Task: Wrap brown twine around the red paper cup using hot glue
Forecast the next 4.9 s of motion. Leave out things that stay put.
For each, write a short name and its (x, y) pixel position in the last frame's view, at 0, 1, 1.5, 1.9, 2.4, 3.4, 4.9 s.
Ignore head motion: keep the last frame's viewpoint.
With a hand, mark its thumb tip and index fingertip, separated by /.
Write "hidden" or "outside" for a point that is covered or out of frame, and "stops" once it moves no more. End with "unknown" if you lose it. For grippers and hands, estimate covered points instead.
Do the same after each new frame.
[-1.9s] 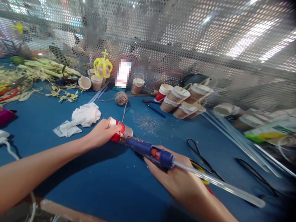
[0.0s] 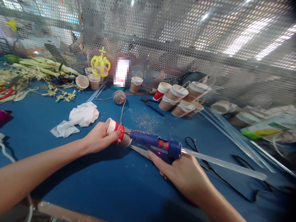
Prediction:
blue hot glue gun: (156, 145) (156, 145) (156, 143) (156, 143) (156, 143) (156, 144) (158, 119)
left hand: (121, 132)/(123, 139) (122, 132)/(124, 139) (122, 134)/(124, 140) (123, 134)/(123, 141) (122, 130)/(119, 137) (124, 131)/(126, 138) (120, 133)/(111, 140)
right hand: (153, 149)/(149, 153) (153, 148)/(148, 154) (150, 148)/(149, 152) (149, 150)/(153, 161) unknown

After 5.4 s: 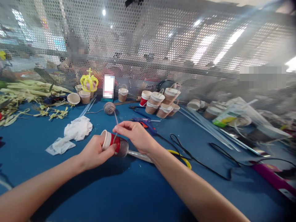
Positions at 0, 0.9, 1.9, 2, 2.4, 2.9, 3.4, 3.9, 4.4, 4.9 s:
red paper cup wrapped with twine: (115, 144) (117, 148) (118, 149) (118, 149) (118, 148) (118, 147) (117, 143) (107, 128) (107, 129) (108, 130)
left hand: (116, 145)/(110, 153) (118, 141)/(118, 146) (119, 152)/(112, 159) (118, 152)/(112, 159) (118, 152)/(111, 160) (118, 150)/(114, 157) (116, 145)/(115, 151) (108, 124)/(110, 126) (110, 125)/(112, 127) (110, 126)/(112, 129)
right hand: (115, 128)/(114, 131) (127, 118)/(128, 125) (121, 127)/(123, 134) (120, 128)/(122, 136) (120, 128)/(122, 135) (121, 127)/(122, 134) (120, 128)/(121, 136) (116, 134)/(116, 122) (118, 136)/(117, 124) (117, 137)/(116, 126)

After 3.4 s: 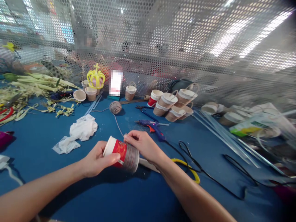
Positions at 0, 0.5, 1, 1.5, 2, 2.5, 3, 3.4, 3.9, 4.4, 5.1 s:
red paper cup wrapped with twine: (122, 155) (113, 135) (113, 137) (113, 138) (115, 141) (122, 150) (112, 138) (110, 135) stops
left hand: (121, 155)/(119, 159) (112, 129)/(114, 130) (115, 131)/(117, 133) (114, 133)/(117, 134) (117, 136)/(120, 135) (123, 154)/(124, 155) (114, 139)/(106, 146) (133, 165)/(134, 162) (136, 170)/(136, 173) (128, 159)/(117, 173) (142, 173)/(139, 182)
right hand: (125, 133)/(126, 142) (121, 140)/(122, 127) (123, 142)/(122, 130) (121, 143)/(122, 131) (134, 131)/(131, 129) (156, 137)/(142, 131) (177, 162)/(150, 136) (168, 217)/(137, 156) outside/(122, 165) (232, 132)/(195, 127) (160, 167)/(124, 150)

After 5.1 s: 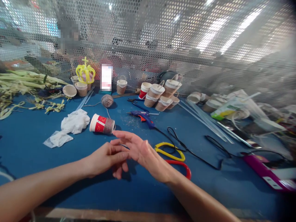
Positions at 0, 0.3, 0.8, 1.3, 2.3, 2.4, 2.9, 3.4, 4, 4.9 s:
red paper cup wrapped with twine: (102, 125) (102, 125) (102, 125) (102, 125) (102, 125) (102, 125) (102, 125) (102, 125) (103, 124) (105, 102)
scissors with red and yellow handles: (164, 157) (164, 157) (164, 157) (161, 160) (158, 152) stops
left hand: (133, 152)/(131, 162) (123, 156)/(117, 162) (126, 169)/(130, 159) (162, 175)/(161, 145) (105, 159)/(110, 152) (99, 171)/(108, 154) (105, 149)/(109, 153) (96, 117)/(94, 114) (99, 117)/(99, 122) (96, 94)/(98, 97)
right hand: (146, 140)/(116, 133) (183, 107)/(154, 115) (153, 124)/(151, 131) (168, 162)/(159, 150) (139, 166)/(130, 150) (121, 185)/(114, 155) (113, 163)/(111, 143) (137, 126)/(139, 132) (114, 159)/(117, 141) (109, 175)/(111, 147)

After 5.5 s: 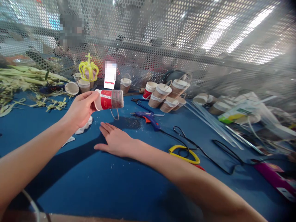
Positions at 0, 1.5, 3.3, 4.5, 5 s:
red paper cup wrapped with twine: (109, 100) (121, 111) hidden (113, 134) (113, 135)
blue hot glue gun: (148, 117) (148, 117) (149, 116) (146, 141) hidden
left hand: (99, 92)/(102, 95) (110, 105)/(111, 111) unknown
right hand: (93, 146)/(100, 126) (201, 131)/(174, 130) (149, 119)/(150, 117) (139, 148)/(144, 154) unknown

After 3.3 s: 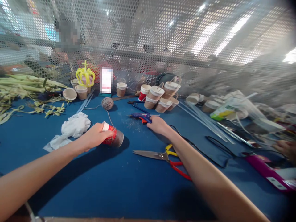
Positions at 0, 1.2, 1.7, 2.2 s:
blue hot glue gun: (144, 118) (141, 140) hidden hidden
right hand: (145, 121)/(146, 118) (135, 147)/(141, 153) unknown

